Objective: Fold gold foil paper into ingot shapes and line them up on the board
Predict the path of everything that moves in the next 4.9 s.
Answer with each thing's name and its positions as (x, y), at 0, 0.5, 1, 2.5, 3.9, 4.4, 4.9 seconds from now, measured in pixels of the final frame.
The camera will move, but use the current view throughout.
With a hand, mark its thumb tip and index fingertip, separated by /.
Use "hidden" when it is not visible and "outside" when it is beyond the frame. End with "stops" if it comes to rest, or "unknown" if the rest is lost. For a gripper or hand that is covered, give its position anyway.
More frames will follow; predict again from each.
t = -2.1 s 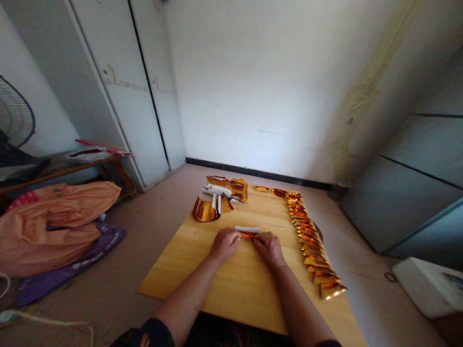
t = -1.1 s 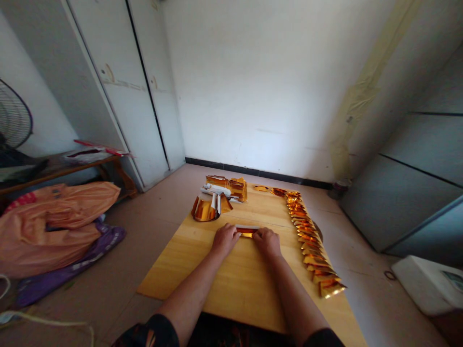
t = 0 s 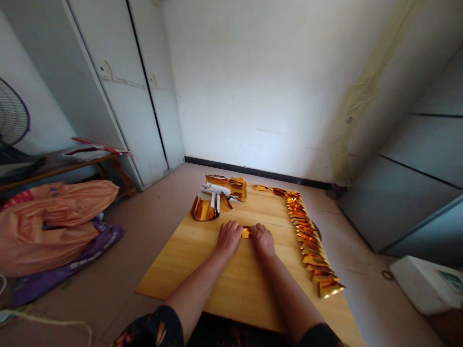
left hand: (240, 231)/(241, 232) (239, 234)/(240, 235) (236, 234)/(240, 234) (236, 240)/(238, 243) (233, 244)/(238, 242) (237, 253)/(238, 247) (240, 254)/(239, 248)
right hand: (253, 233)/(250, 233) (245, 235)/(251, 235) (252, 237)/(251, 235) (257, 242)/(254, 245) (259, 247)/(253, 244) (260, 248)/(253, 249) (255, 253)/(248, 247)

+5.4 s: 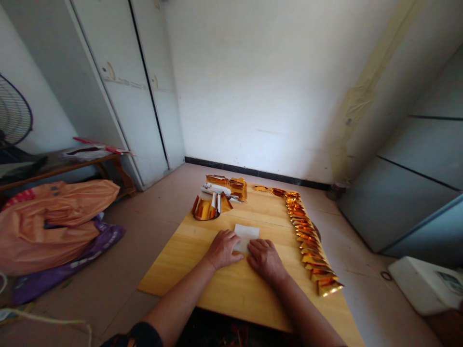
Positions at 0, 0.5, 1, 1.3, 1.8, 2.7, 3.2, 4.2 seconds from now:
left hand: (241, 256)/(240, 245) (242, 253)/(242, 246) (242, 249)/(241, 247) (242, 250)/(241, 247) (241, 251)/(242, 246) (242, 252)/(239, 247) (237, 246)/(240, 243) (242, 246)/(243, 248)
right hand: (250, 256)/(246, 250) (249, 257)/(246, 248) (256, 238)/(253, 222) (257, 237)/(249, 221) (248, 239)/(247, 240) (254, 255)/(250, 250) (252, 250)/(250, 249) (251, 252)/(249, 248)

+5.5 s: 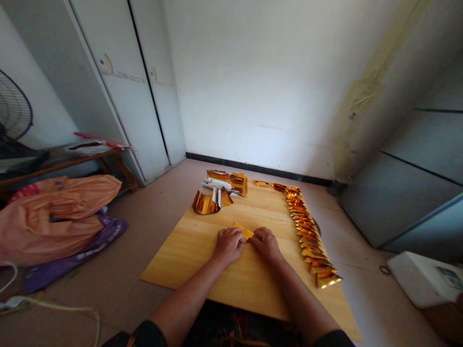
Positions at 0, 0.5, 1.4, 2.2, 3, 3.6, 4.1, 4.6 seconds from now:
left hand: (241, 244)/(243, 243) (242, 241)/(243, 243) (243, 243)/(247, 243) (239, 237)/(245, 239) (242, 240)/(243, 244) (237, 245)/(243, 241) (233, 249)/(241, 245) (238, 244)/(240, 246)
right hand: (253, 238)/(253, 242) (253, 237)/(252, 240) (254, 238)/(252, 236) (256, 239)/(250, 241) (246, 245)/(245, 245) stops

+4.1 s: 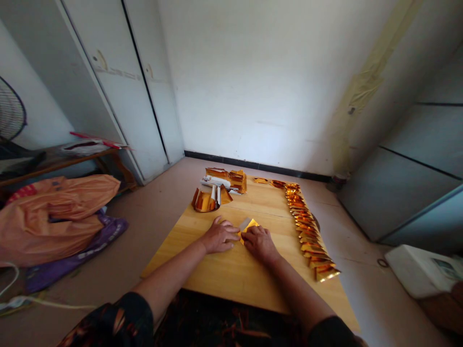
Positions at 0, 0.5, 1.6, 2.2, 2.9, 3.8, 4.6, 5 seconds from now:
left hand: (233, 245)/(241, 242) (238, 240)/(240, 243) (239, 237)/(241, 240) (234, 241)/(239, 241) (235, 243)/(242, 240) (238, 241)/(241, 242) (239, 235)/(239, 239) (239, 236)/(240, 239)
right hand: (245, 241)/(241, 237) (243, 242)/(242, 239) (245, 241)/(244, 241) (246, 232)/(247, 237) (247, 233)/(247, 236) (251, 234)/(246, 232) (248, 248)/(244, 249) (245, 249)/(242, 248)

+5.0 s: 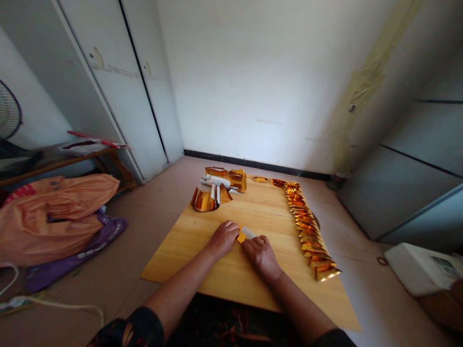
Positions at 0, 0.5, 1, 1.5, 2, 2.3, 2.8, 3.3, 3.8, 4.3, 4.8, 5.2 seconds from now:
right hand: (245, 248)/(242, 248) (251, 241)/(246, 242) (246, 245)/(245, 249) (245, 241)/(245, 245) (253, 242)/(253, 247) (251, 241)/(249, 244) (250, 237)/(252, 239) (252, 237)/(253, 239) (258, 236)/(253, 234) (257, 236)/(252, 235) (246, 252)/(241, 252) (246, 253)/(242, 244)

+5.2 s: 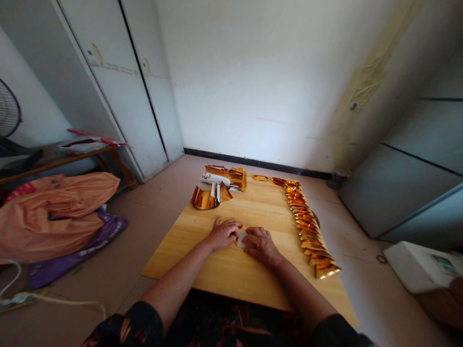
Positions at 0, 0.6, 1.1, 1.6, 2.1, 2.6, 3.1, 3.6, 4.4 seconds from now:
right hand: (246, 251)/(242, 242) (242, 241)/(239, 245) (244, 243)/(240, 242) (241, 238)/(240, 241) (241, 237)/(242, 239) (238, 237)/(241, 237) (243, 235)/(242, 234) (241, 234)/(242, 235) (254, 233)/(250, 235)

